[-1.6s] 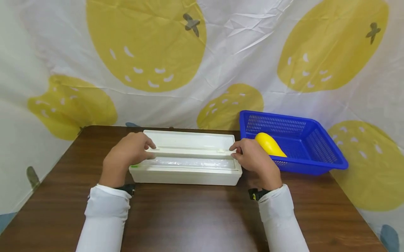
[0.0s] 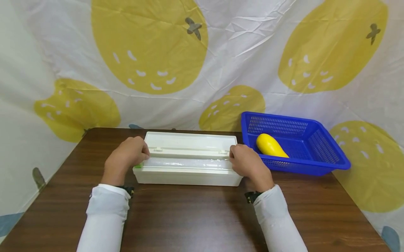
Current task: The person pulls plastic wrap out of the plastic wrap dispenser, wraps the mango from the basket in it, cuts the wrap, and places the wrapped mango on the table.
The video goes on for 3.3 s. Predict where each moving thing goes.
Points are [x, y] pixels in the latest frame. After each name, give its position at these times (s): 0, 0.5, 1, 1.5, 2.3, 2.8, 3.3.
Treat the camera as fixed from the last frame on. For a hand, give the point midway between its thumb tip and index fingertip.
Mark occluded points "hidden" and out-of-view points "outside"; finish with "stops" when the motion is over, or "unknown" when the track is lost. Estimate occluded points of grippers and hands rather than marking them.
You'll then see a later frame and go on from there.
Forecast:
clear plastic wrap sheet: [189, 162] [188, 162] [188, 161] [188, 158] [189, 151] [187, 146] [190, 147]
left hand: [148, 155] [149, 153] [149, 148] [148, 144] [147, 135] [144, 128] [143, 125]
right hand: [226, 157] [225, 155] [226, 153] [226, 148] [230, 142] [232, 135] [237, 132]

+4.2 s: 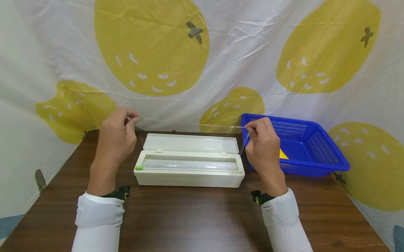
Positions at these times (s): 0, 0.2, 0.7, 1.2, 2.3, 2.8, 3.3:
clear plastic wrap sheet: [191, 141] [191, 140] [191, 139] [192, 138] [192, 138] [193, 140] [195, 149]
left hand: [138, 118] [136, 116] [134, 113] [130, 111] [116, 112] [111, 114] unknown
right hand: [243, 126] [244, 124] [249, 122] [255, 121] [270, 122] [275, 123] [272, 138]

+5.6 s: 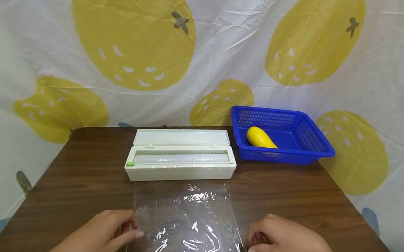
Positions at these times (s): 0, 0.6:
left hand: [143, 225] [155, 212]
right hand: [244, 238] [256, 116]

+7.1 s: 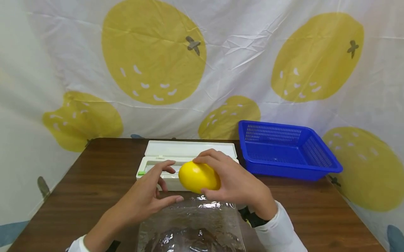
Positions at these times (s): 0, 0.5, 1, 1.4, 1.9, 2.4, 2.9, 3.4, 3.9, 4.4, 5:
yellow mango: hidden [194, 183] [191, 185] [192, 183] [191, 176] [191, 176] [190, 177] [189, 189] [189, 201] [188, 210] [189, 213]

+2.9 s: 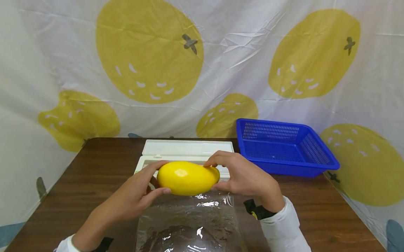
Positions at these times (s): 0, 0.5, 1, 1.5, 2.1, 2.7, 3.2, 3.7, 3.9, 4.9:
yellow mango: [188, 178] [187, 189] [187, 201] [186, 210] [187, 212] stops
left hand: [170, 173] [171, 185] [173, 196] [173, 204] [175, 206] [186, 207] stops
right hand: [204, 174] [200, 185] [201, 194] [201, 201] [201, 205] [201, 206] [211, 208] [234, 238] [232, 235] [202, 194]

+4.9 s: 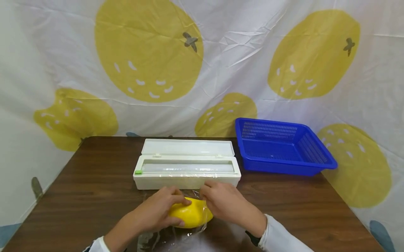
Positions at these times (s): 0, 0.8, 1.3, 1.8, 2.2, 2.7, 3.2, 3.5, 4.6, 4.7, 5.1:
left hand: [185, 208] [186, 208] [182, 200] unknown
right hand: [202, 193] [196, 198] [196, 201] stops

